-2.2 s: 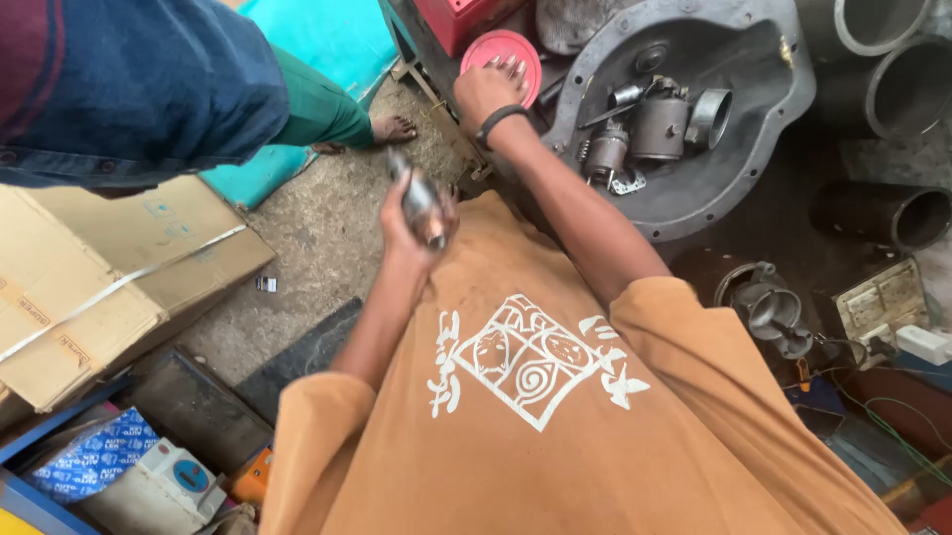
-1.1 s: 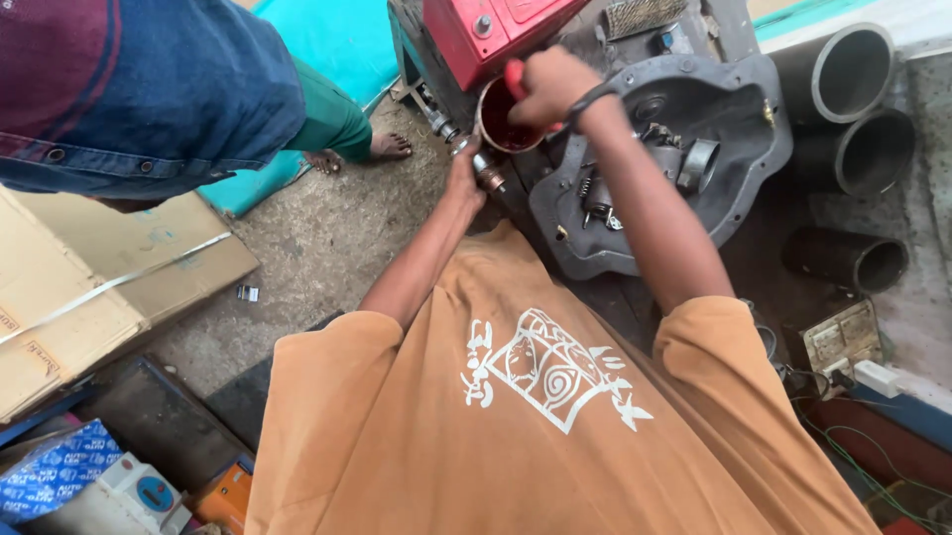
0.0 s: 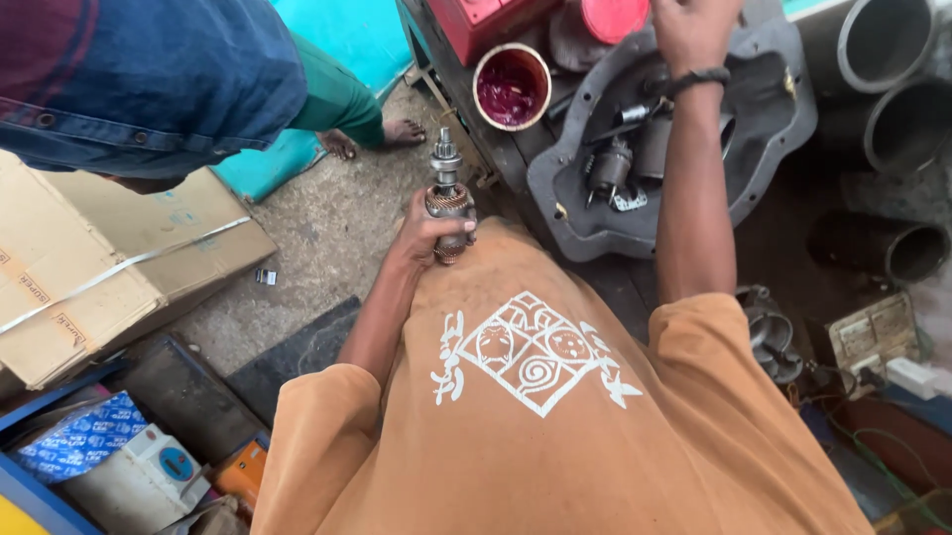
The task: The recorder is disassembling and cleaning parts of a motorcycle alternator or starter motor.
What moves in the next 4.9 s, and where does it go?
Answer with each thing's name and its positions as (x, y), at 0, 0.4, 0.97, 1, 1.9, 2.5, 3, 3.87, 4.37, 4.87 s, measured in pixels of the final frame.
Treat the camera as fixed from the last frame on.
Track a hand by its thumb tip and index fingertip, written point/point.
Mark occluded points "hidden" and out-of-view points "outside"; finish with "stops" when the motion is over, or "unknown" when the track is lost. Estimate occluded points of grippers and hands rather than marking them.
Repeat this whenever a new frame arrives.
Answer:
starter armature with pinion gear: (448, 217) (455, 238) (480, 251) (483, 251) (469, 241) (494, 230) (490, 230) (461, 228) (456, 227) (444, 238)
round metal end cap: hidden hidden (696, 132) (695, 132) (634, 280) (633, 273) (642, 269) (646, 221) (649, 182) (649, 182)
small forked shift lever: hidden hidden hidden hidden hidden hidden hidden (620, 162) (579, 147) hidden
left hand: (468, 223)/(462, 195) (450, 228)/(482, 225) (472, 253)/(503, 234) (467, 253)/(504, 236) (460, 194)/(500, 227) (484, 206)/(520, 219) (487, 226)/(514, 220) (456, 229)/(486, 212) (450, 230)/(480, 211) (440, 235)/(471, 216)
right hand: outside (686, 101)/(683, 85) (707, 107)/(710, 96) (706, 110)/(709, 99) (685, 137)/(691, 123) (633, 274)/(654, 264) (598, 281)/(658, 252) (617, 188)/(628, 138) (584, 159)/(580, 143) unknown

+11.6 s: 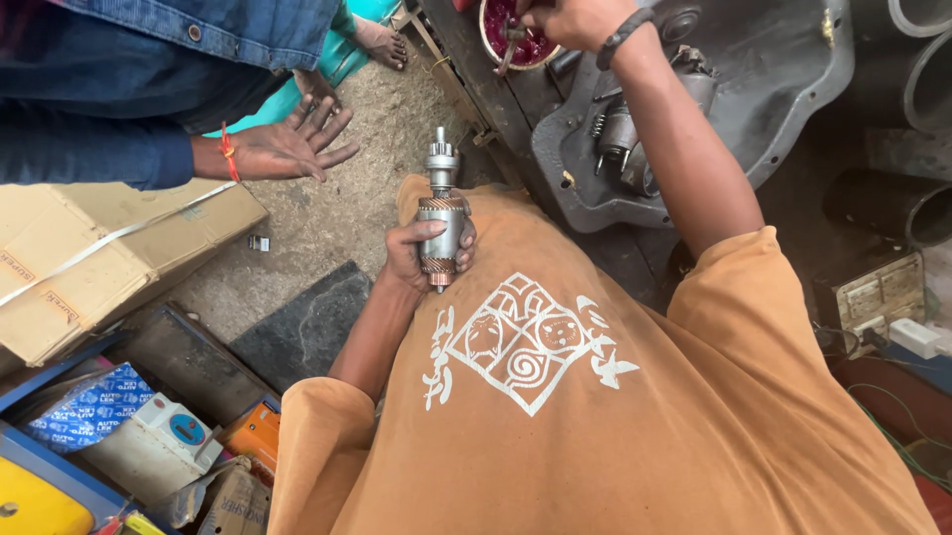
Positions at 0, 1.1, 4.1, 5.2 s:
small forked shift lever: (510, 43) (491, 39) hidden (480, 36)
right hand: (526, 17)/(521, 10) (501, 17)/(506, 5) unknown

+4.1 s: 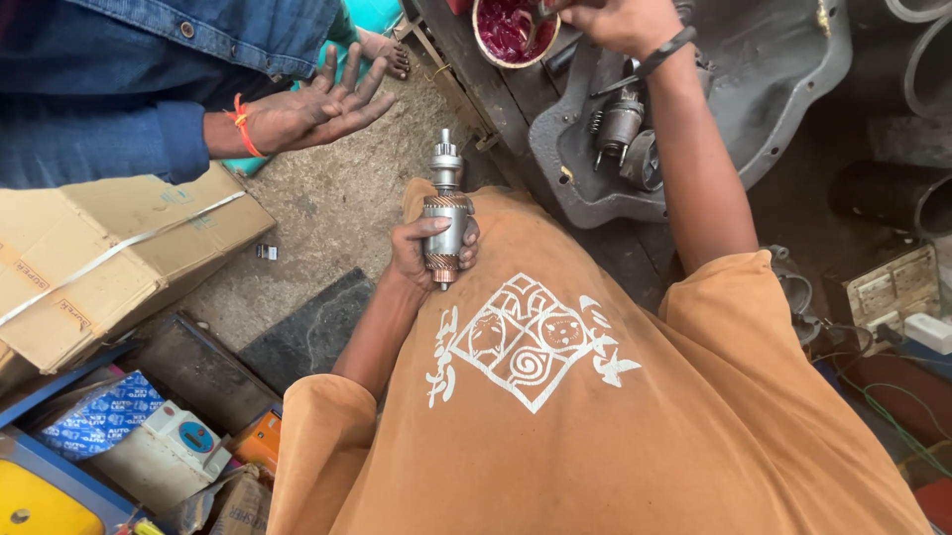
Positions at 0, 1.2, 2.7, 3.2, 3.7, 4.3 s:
starter armature with pinion gear: (443, 229) (443, 232) (440, 230) (445, 229) (448, 233) (539, 254)
small forked shift lever: hidden (488, 48) hidden hidden hidden (684, 287)
left hand: (440, 221)/(467, 206) (439, 224)/(466, 211) (437, 221)/(465, 210) (442, 221)/(470, 210) (447, 222)/(474, 208) (541, 267)/(571, 237)

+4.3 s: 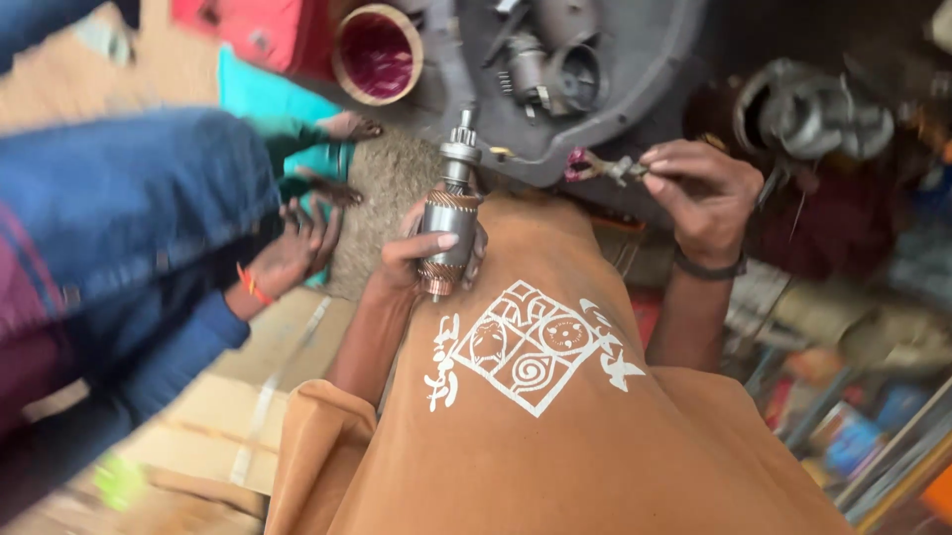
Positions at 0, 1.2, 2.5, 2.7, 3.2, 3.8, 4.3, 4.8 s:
starter armature with pinion gear: (448, 232) (741, 288) (848, 240) (857, 241) (825, 234) (831, 247) stops
small forked shift lever: (610, 169) (829, 355) (915, 290) (922, 284) (892, 289) (882, 279) (876, 270) (854, 255)
left hand: (448, 243)/(475, 196) (747, 312)/(766, 268) (833, 255)/(848, 218) (837, 255)/(863, 215) (807, 252)/(811, 219) (821, 269)/(832, 228) (817, 272)/(828, 234) (815, 263)/(822, 226)
right hand: (647, 178)/(658, 168) (847, 380)/(862, 383) (934, 305)/(950, 306) (937, 299)/outside (916, 310)/(934, 310) (904, 299)/(924, 299) (887, 287)/(907, 287) (853, 276)/(873, 273)

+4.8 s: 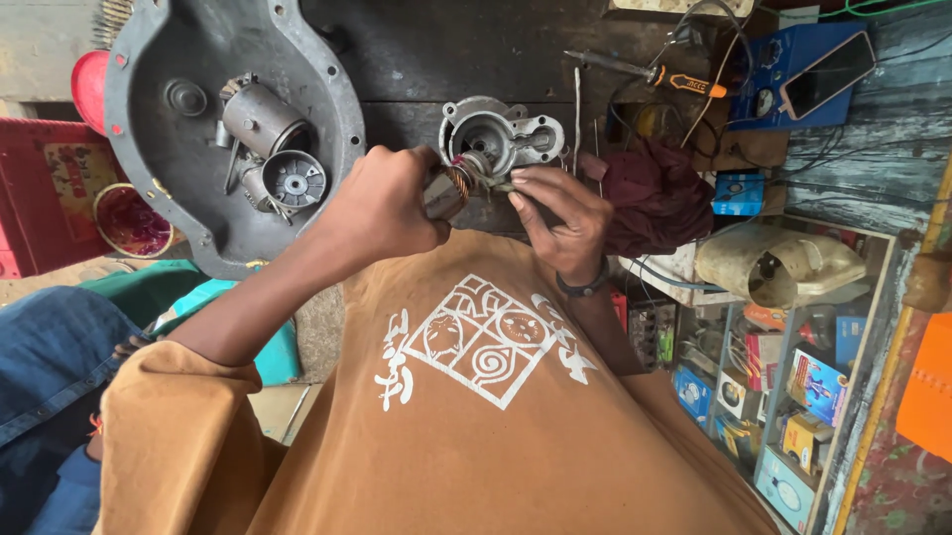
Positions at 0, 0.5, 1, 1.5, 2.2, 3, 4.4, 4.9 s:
starter armature with pinion gear: (443, 190) (463, 151) (470, 136) (480, 119) (478, 120) hidden (509, 132) (499, 137)
small forked shift lever: (489, 178) (520, 151) (535, 139) hidden hidden (532, 124) (543, 132) (533, 134)
left hand: (437, 219)/(431, 176) (449, 176)/(432, 157) (493, 155)/(490, 126) (480, 142)/(493, 127) (478, 144)/(482, 127) (479, 151)/(485, 122) (484, 149)/(478, 116) (473, 146)/(466, 120)
right hand: (513, 194)/(519, 182) (536, 169)/(548, 140) (548, 147)/(551, 133) (545, 134)/(547, 121) (548, 135)/(546, 118) (552, 129)/(547, 110) (562, 138)/(565, 129) (548, 149)/(550, 125)

